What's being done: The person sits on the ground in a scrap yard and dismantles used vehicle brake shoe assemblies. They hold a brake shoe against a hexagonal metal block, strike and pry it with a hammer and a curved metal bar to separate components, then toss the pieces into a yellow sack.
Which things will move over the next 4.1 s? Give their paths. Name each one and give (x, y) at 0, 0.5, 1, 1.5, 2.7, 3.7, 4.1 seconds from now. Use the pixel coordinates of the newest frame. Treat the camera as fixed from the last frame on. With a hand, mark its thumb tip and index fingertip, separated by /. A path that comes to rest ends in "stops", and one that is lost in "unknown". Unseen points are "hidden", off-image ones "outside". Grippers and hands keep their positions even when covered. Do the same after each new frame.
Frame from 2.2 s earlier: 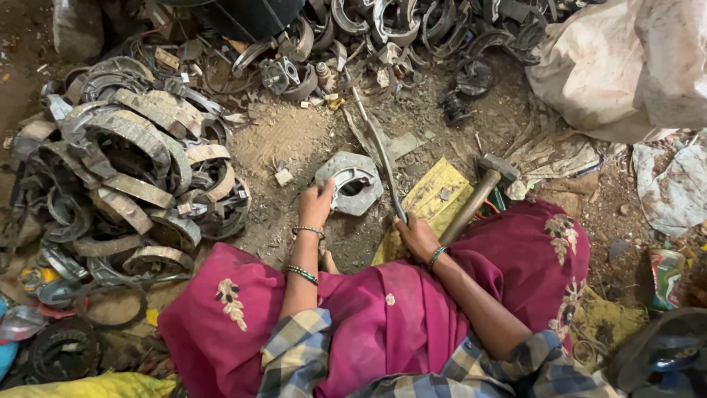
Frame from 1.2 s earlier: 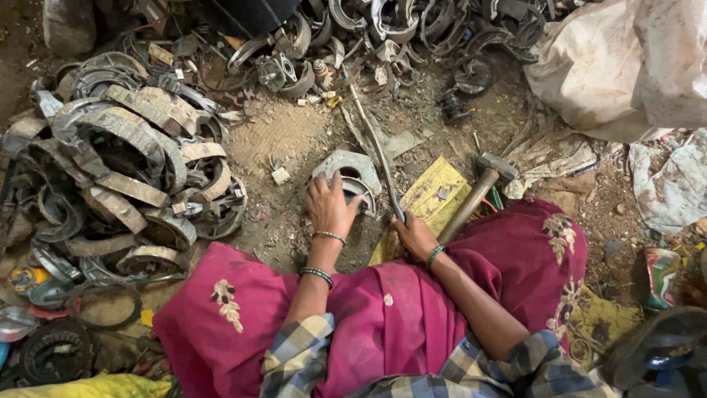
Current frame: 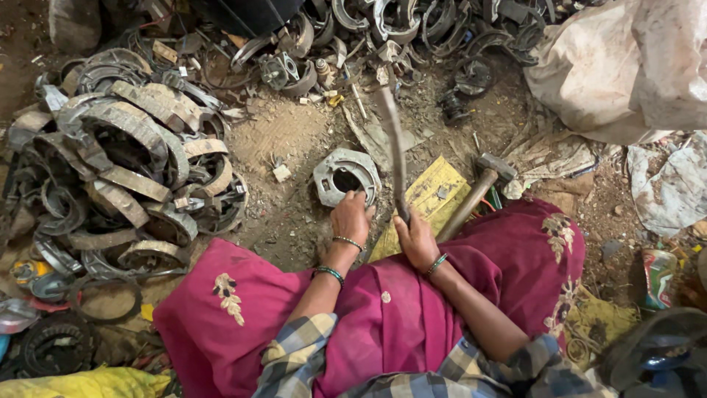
curved metal bar: (397, 155) (384, 157) (376, 174) (373, 172) (379, 174) (466, 108) (380, 164)
left hand: (374, 209)/(365, 202) (373, 207)/(366, 202) (373, 207)/(363, 202) (374, 207)/(366, 200) (353, 184)/(340, 160) (353, 185)/(350, 167) (351, 183)/(351, 171)
right hand: (394, 215)/(402, 213) (393, 217)/(404, 216) (387, 218)/(398, 212) (384, 220)/(396, 218) (384, 218)/(397, 220) (433, 192)/(431, 193) (394, 213)/(402, 207)

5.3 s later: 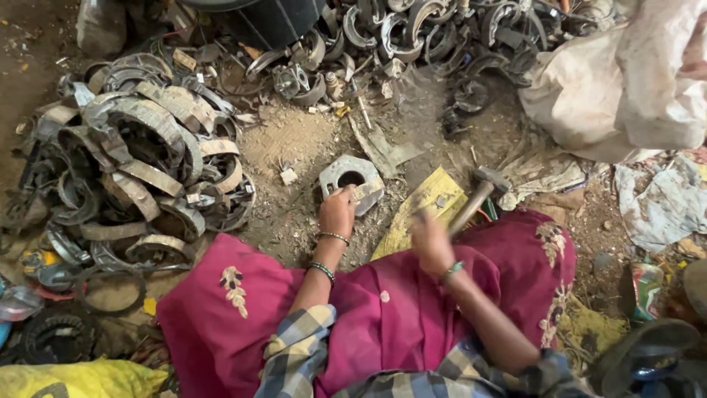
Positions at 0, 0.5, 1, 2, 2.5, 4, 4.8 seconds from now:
curved metal bar: hidden (601, 182) (505, 138) (388, 180) (587, 154) (395, 182) (420, 148)
right hand: (412, 213)/(412, 217) (475, 199)/(471, 196) (449, 208)/(446, 209) (407, 226)/(411, 229) (448, 213)/(445, 206) (407, 230)/(411, 227) (423, 221)/(430, 223)

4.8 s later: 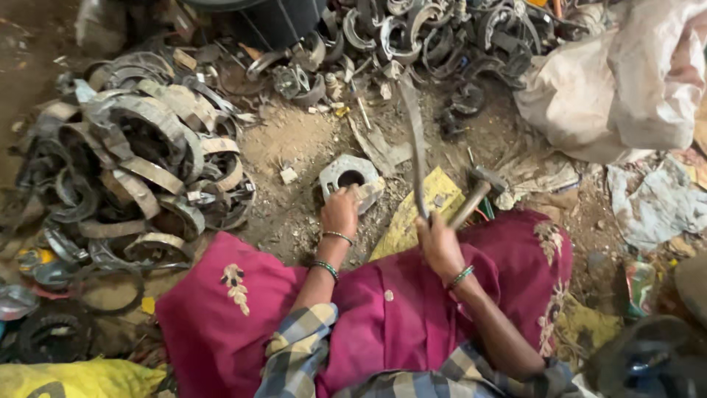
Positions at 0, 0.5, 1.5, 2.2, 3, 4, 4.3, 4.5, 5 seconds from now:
curved metal bar: (418, 149) (392, 183) (591, 140) (559, 120) (465, 152) (391, 180) (374, 188) stops
left hand: (361, 200)/(356, 188) (353, 196)/(353, 188) (359, 203)/(355, 187) (357, 204)/(353, 188) (356, 206)/(350, 195) (356, 211)/(341, 182) (365, 195)/(349, 183) (362, 200)/(347, 194) (349, 189)/(344, 177)
right hand: (420, 222)/(427, 224) (405, 228)/(410, 226) (473, 201)/(468, 196) (460, 214)/(458, 212) (426, 225)/(429, 220) (405, 236)/(414, 231) (395, 244)/(405, 238) (395, 246)/(406, 242) (397, 245)/(407, 245)

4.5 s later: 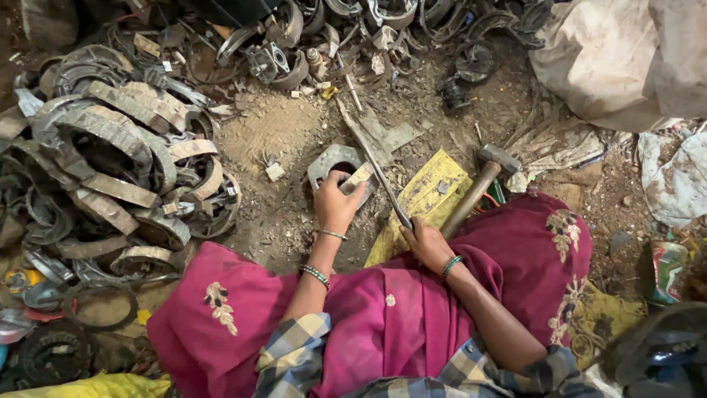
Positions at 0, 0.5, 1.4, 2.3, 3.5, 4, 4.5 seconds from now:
curved metal bar: (374, 166) (375, 168) (376, 166) (376, 166) (378, 164) (400, 150) (384, 172)
curved metal brake shoe: (355, 179) (356, 171) (399, 201) (353, 179) (345, 177) (360, 171) (360, 178)
left hand: (363, 183)/(346, 177) (348, 173)/(342, 159) (403, 218)/(398, 184) (342, 176)/(335, 161) (352, 174)/(347, 170) (349, 168)/(349, 165) (360, 176)/(359, 171)

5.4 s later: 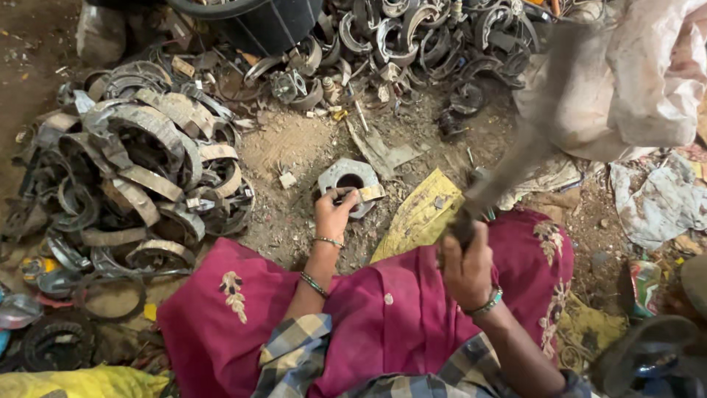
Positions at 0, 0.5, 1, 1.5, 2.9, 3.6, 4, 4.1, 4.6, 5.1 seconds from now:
curved metal bar: (525, 149) (444, 144) (413, 190) (406, 165) (394, 187) (399, 159) (389, 170) (385, 185) (376, 190) (472, 159)
curved metal brake shoe: (365, 193) (361, 193) (345, 197) (358, 197) (359, 198) stops
left hand: (355, 192)/(355, 190) (354, 191)/(353, 190) (343, 192)/(341, 191) (349, 194)/(350, 194) (355, 194)/(353, 193) (356, 195)/(357, 196) stops
right hand: (448, 238)/(451, 229) (439, 238)/(440, 233) (421, 245)/(424, 238) (415, 251)/(424, 246) (409, 239)/(419, 231) (415, 242)/(420, 233) (411, 240)/(415, 231) (399, 241)/(407, 232) (405, 244)/(410, 235) (422, 241)/(426, 234)

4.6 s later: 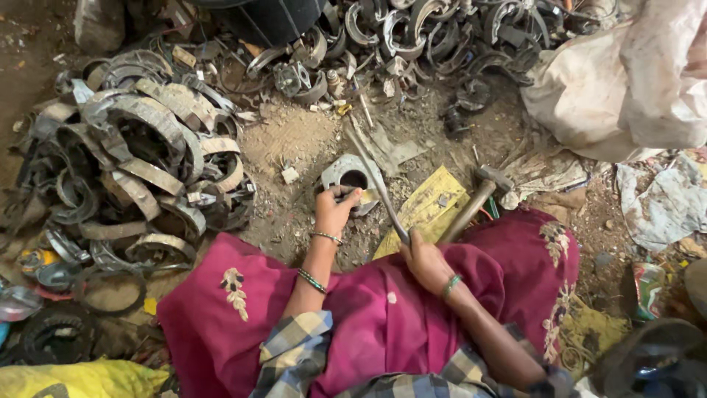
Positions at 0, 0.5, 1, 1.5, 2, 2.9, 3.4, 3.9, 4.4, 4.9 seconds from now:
curved metal bar: (379, 186) (476, 156) (577, 149) (449, 138) (390, 165) (458, 132) (432, 152) (414, 181) stops
curved metal brake shoe: (362, 197) (366, 195) (366, 194) (363, 196) (362, 197) (363, 196) (363, 189) (318, 153) (56, 120) (56, 120)
left hand: (359, 191)/(358, 194) (359, 191)/(357, 194) (359, 191)/(357, 193) (357, 191)/(355, 193) (355, 189)/(354, 190) (356, 192)/(354, 194) (356, 184)/(352, 185) (321, 151)/(315, 152) (264, 145)/(231, 132) (318, 175)/(304, 163)
right hand: (407, 241)/(413, 232) (424, 238)/(428, 231) (446, 238)/(447, 228) (433, 237)/(436, 232) (407, 238)/(415, 231) (424, 226)/(429, 222) (420, 210)/(432, 202) (422, 214)/(423, 203) (420, 218)/(419, 208) (409, 234)/(413, 221)

